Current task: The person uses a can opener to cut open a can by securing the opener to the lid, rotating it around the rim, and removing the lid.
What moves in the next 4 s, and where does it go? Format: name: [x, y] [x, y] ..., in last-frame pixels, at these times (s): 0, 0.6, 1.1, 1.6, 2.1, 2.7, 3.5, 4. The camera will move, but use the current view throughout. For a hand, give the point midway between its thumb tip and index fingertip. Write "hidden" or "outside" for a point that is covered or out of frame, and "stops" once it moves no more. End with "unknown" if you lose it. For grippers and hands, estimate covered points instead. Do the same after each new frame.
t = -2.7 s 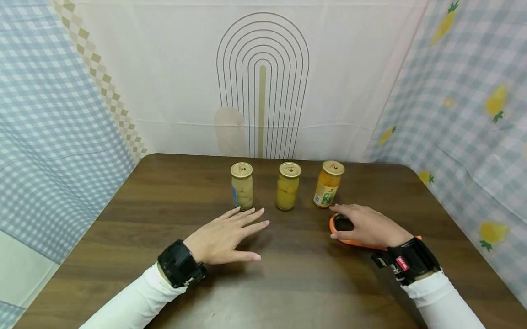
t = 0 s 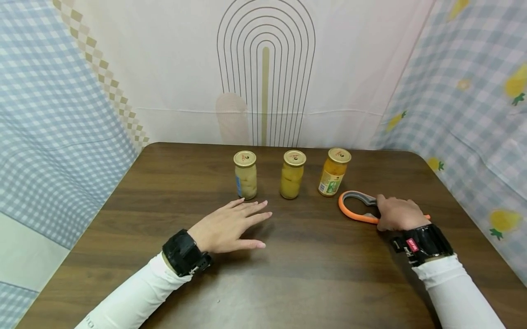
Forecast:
orange and gray jar opener: [372, 219] [374, 221] [370, 217] [372, 215] [370, 216] [356, 219] [343, 195] [341, 196]
right hand: [383, 217] [385, 218] [380, 214] [381, 212] [376, 211] [363, 214] [353, 218] [350, 215]

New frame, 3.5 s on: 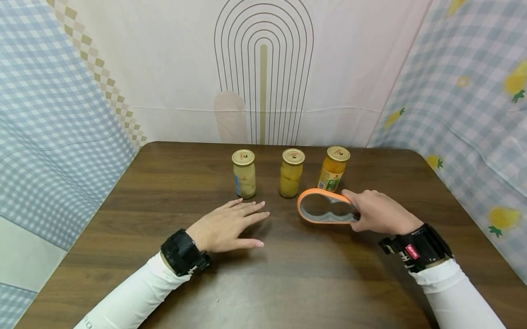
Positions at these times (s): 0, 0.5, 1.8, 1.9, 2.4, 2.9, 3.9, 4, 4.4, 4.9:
orange and gray jar opener: [342, 199] [339, 199] [341, 219] [341, 219] [341, 221] [343, 222] [349, 222] [349, 222] [351, 221] [353, 221]
right hand: [352, 217] [349, 213] [343, 213] [342, 212] [342, 212] [343, 212] [346, 211] [346, 211] [349, 211] [352, 211]

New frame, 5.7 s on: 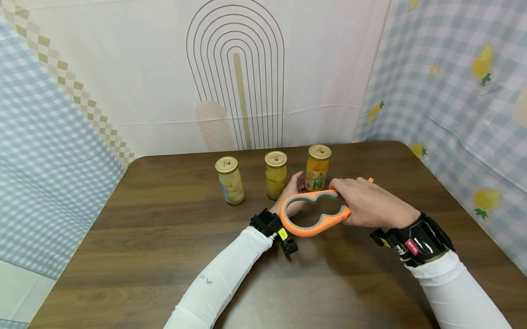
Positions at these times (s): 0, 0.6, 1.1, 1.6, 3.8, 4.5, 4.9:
jar of orange fruit with gold lid and green label: [317, 168] [317, 168] [317, 168] [315, 171] [301, 190] [296, 201] [293, 207]
left hand: [310, 180] [313, 174] [319, 170] [321, 176] [314, 203] [310, 209] [307, 215]
right hand: [337, 208] [338, 210] [339, 210] [339, 209] [329, 208] [325, 211] [324, 209]

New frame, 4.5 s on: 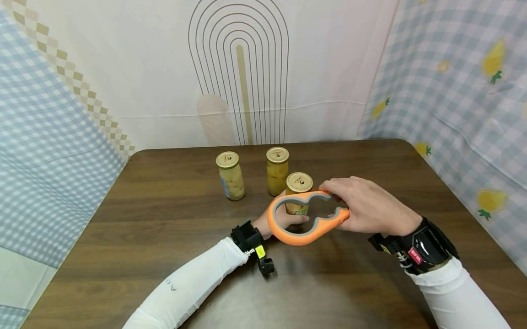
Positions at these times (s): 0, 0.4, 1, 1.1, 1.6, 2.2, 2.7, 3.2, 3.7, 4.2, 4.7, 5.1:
orange and gray jar opener: [334, 221] [333, 221] [331, 222] [330, 223] [328, 225] [315, 219] [306, 215] [303, 217] [300, 217] [298, 216] [296, 219] [295, 220]
jar of orange fruit with gold lid and green label: [297, 198] [294, 204] [286, 214] [285, 216] [283, 226] [280, 226] [282, 223] stops
left hand: [311, 207] [308, 212] [300, 215] [298, 217] [294, 225] [302, 218] [298, 223] [296, 222] [296, 222] [296, 223] [296, 222] [297, 229]
right hand: [327, 209] [325, 208] [323, 206] [323, 206] [321, 207] [308, 202] [302, 201] [301, 201] [298, 201] [296, 203] [302, 205] [302, 209]

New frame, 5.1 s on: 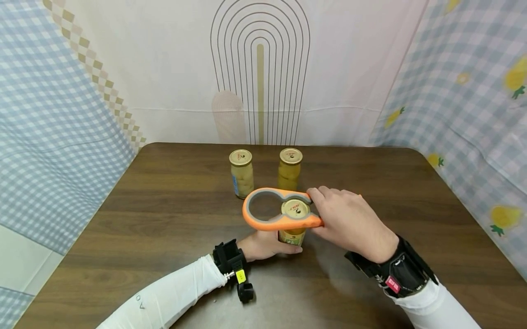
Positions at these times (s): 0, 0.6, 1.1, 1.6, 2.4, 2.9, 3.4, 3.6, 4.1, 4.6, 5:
right hand: [315, 211] [312, 210] [320, 220] [320, 219] [322, 216] [323, 215] stops

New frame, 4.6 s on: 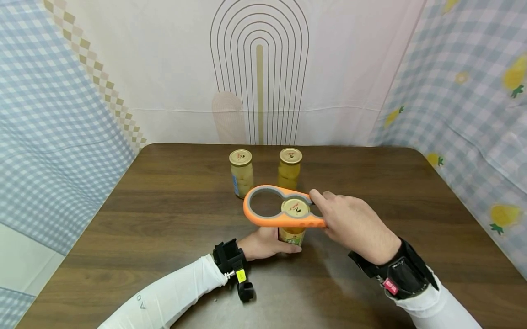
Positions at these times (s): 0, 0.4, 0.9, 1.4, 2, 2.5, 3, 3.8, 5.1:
left hand: [305, 235] [305, 234] [305, 233] [307, 226] [306, 225] [306, 227] [306, 223] stops
right hand: [321, 213] [321, 211] [322, 208] [323, 204] [320, 203] [319, 201] [319, 201] [317, 196] [314, 191]

